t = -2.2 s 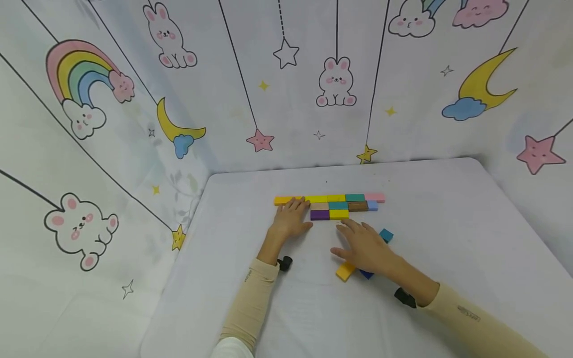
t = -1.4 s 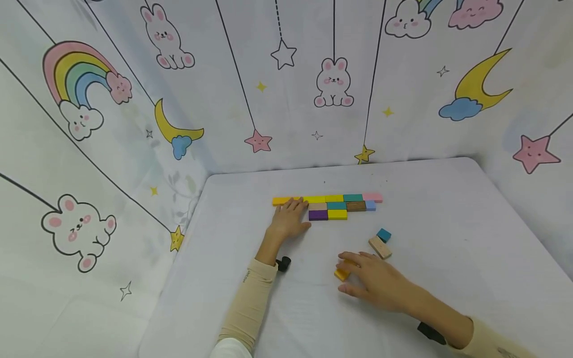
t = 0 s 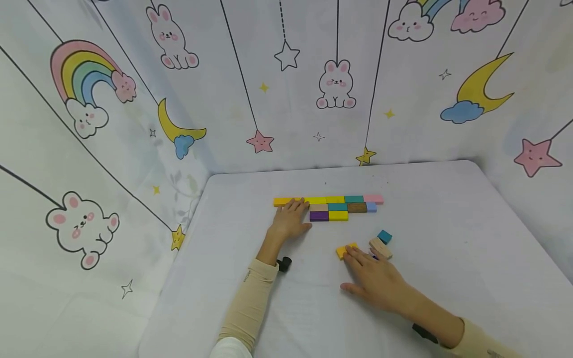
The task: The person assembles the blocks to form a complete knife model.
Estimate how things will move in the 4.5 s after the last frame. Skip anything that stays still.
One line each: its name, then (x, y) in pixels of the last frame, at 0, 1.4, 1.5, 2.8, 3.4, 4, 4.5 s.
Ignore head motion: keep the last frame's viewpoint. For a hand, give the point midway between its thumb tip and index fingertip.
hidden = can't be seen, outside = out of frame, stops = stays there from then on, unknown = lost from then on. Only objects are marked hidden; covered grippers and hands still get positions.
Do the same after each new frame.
orange rectangular block: (347, 250) (356, 232) (357, 231) (359, 224) (360, 218) stops
right hand: (346, 273) (352, 251) (353, 250) (355, 242) (354, 238) (352, 234) (352, 231)

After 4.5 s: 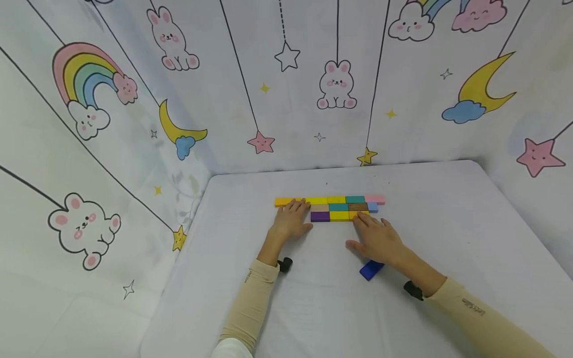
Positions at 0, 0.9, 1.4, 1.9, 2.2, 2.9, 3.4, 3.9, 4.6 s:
dark blue rectangular block: (371, 268) (371, 268) (371, 269) (364, 263) (358, 260) (346, 252) (340, 248) (336, 244) (331, 238)
right hand: (353, 231) (364, 274) (370, 283) (366, 281) (360, 279) (347, 271) (341, 267) unknown

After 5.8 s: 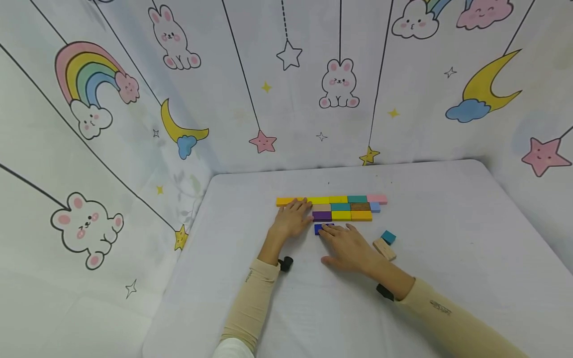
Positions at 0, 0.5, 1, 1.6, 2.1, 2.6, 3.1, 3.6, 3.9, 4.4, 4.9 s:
plain wooden rectangular block: (384, 249) (384, 249) (384, 249) (384, 249) (384, 249) (383, 247) (383, 246) (382, 246) (376, 244) (365, 241) (352, 237)

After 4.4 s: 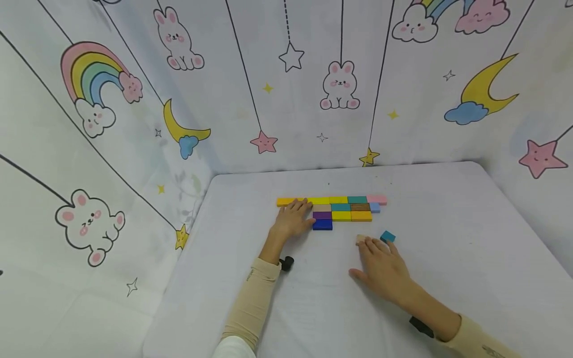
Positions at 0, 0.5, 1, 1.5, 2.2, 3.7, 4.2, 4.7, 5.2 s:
plain wooden rectangular block: (365, 241) (352, 237) (346, 233) (344, 229) (342, 225) stops
right hand: (357, 259) (347, 255) (342, 253) (339, 250) (338, 245) (364, 243) (383, 249) stops

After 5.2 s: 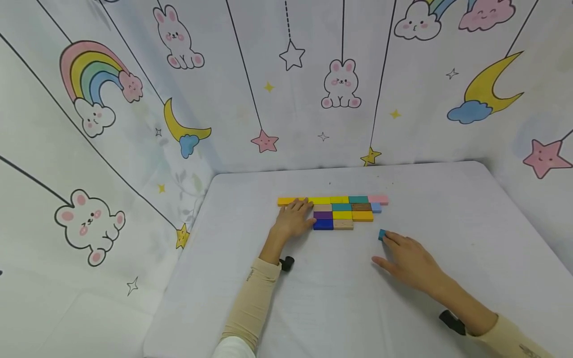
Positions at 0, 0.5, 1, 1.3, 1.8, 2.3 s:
small teal square block: (384, 235) (377, 234) (368, 232) (363, 230) (360, 227) (359, 226)
right hand: (382, 251) (375, 250) (367, 249) (362, 248) (361, 246) (359, 244)

